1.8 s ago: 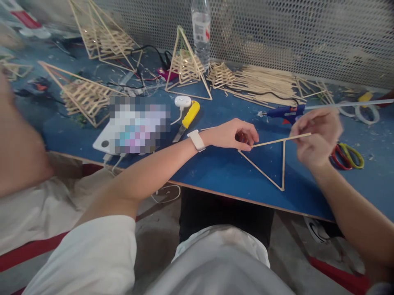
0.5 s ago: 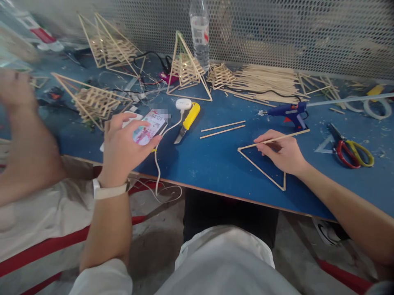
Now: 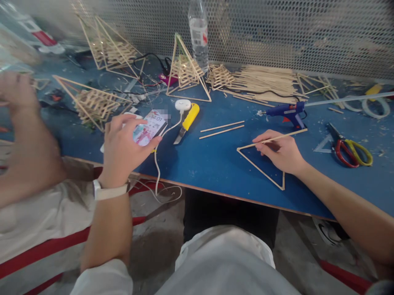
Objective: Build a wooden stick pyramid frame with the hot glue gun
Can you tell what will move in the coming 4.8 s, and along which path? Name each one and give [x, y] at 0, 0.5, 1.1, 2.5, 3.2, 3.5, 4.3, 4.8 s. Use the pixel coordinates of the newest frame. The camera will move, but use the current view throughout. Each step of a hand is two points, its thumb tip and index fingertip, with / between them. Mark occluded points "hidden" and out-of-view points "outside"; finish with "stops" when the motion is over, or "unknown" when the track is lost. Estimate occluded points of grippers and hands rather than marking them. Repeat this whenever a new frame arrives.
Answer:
left hand: [158, 137]/[147, 122] [157, 136]/[147, 123] [245, 140]/[249, 143] [237, 150]/[239, 150] stops

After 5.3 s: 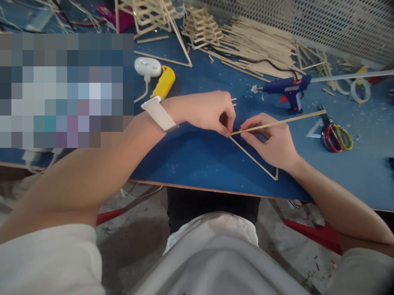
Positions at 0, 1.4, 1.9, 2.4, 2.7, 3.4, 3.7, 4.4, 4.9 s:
right hand: [241, 134]/[241, 129] [234, 134]/[236, 135] stops

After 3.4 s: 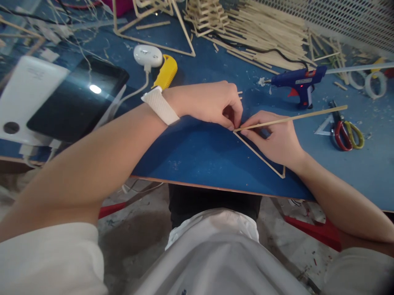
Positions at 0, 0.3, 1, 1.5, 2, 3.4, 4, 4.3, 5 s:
wooden stick triangle frame: [268, 142] [269, 141] [269, 141] [269, 141] [269, 142] [270, 143] [269, 143] [269, 143] [282, 141]
long wooden stick: [291, 119] [291, 118] [291, 117] [291, 117] [292, 117] [291, 120] [284, 115] [280, 112] [324, 105]
left hand: [233, 128]/[235, 131] [232, 128]/[233, 131] [233, 130]/[233, 132] [232, 129]/[232, 133] [235, 126]/[235, 133] [232, 127]/[227, 133] [233, 130]/[232, 131] [235, 131]/[233, 128] [255, 134]/[255, 116]
right hand: [240, 130]/[241, 131] [240, 130]/[241, 131] [240, 131]/[240, 130] [240, 130]/[239, 130] [241, 130]/[239, 130] [243, 130]/[241, 133] [239, 131]/[240, 131] [237, 132]/[239, 130] [258, 120]/[257, 117]

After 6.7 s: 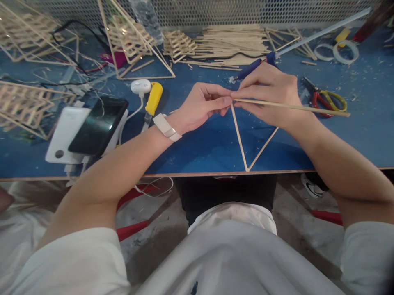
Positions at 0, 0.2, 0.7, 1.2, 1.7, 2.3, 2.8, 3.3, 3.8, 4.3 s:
long wooden stick: [291, 107] [289, 112] [289, 114] [287, 115] [289, 113] [288, 115] [289, 110] [288, 98] [271, 105] [239, 102]
left hand: [234, 100]/[235, 99] [234, 101]/[234, 99] [235, 100]/[234, 100] [238, 100]/[235, 99] [240, 100]/[236, 98] [241, 111]/[234, 106] [238, 109]/[234, 102] [235, 103]/[233, 98] [236, 105]/[232, 105] [227, 102]/[231, 101]
right hand: [236, 104]/[227, 99] [235, 104]/[227, 99] [238, 103]/[231, 102] [237, 102]/[230, 102] [238, 103]/[234, 98] [237, 112]/[238, 107] [237, 106]/[236, 103] [234, 103]/[233, 100] [235, 103]/[231, 104] [233, 114]/[236, 105]

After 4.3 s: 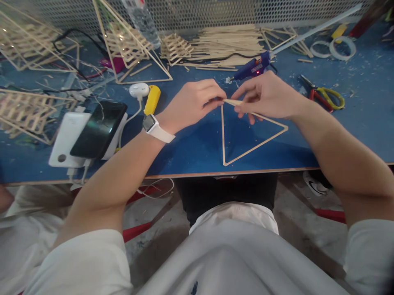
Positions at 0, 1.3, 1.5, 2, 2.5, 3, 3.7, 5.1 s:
wooden stick triangle frame: [245, 131] [237, 144] [221, 140] [220, 146] [218, 153] [212, 152] [211, 148] [234, 131]
long wooden stick: [235, 102] [173, 130] [164, 111] [170, 115] [161, 105] [159, 114] [157, 108] [254, 137]
left hand: [223, 102]/[227, 101] [225, 94]/[228, 87] [221, 95]/[230, 83] [231, 96]/[233, 91] [228, 99]/[228, 94] [223, 102]/[229, 85] [235, 96]/[240, 91] [233, 90]/[230, 89]
right hand: [230, 114]/[232, 105] [228, 102]/[233, 86] [229, 99]/[236, 84] [234, 105]/[240, 93] [238, 109]/[242, 93] [241, 97]/[236, 93] [235, 93]/[242, 90] [229, 88]/[234, 86]

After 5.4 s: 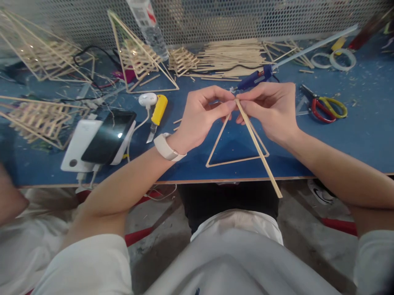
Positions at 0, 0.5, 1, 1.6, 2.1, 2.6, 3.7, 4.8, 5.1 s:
long wooden stick: [259, 148] [255, 150] [248, 138] [245, 134] [246, 118] [242, 110] [237, 92] [247, 100] [245, 97]
long wooden stick: [178, 121] [178, 121] [178, 121] [178, 121] [178, 121] [178, 121] [178, 121] [186, 112] [182, 107]
left hand: [240, 102]/[234, 103] [237, 102]/[236, 102] [232, 98]/[230, 99] [231, 97]/[230, 97] [227, 113]/[229, 111] [229, 117]/[231, 119] stops
right hand: [233, 102]/[238, 101] [236, 103]/[240, 100] [237, 99]/[243, 91] [248, 90]/[257, 72] [318, 194]/[313, 199] [325, 188]/[321, 182] [236, 126]/[237, 129] [215, 104]/[212, 103] [213, 102]/[213, 100]

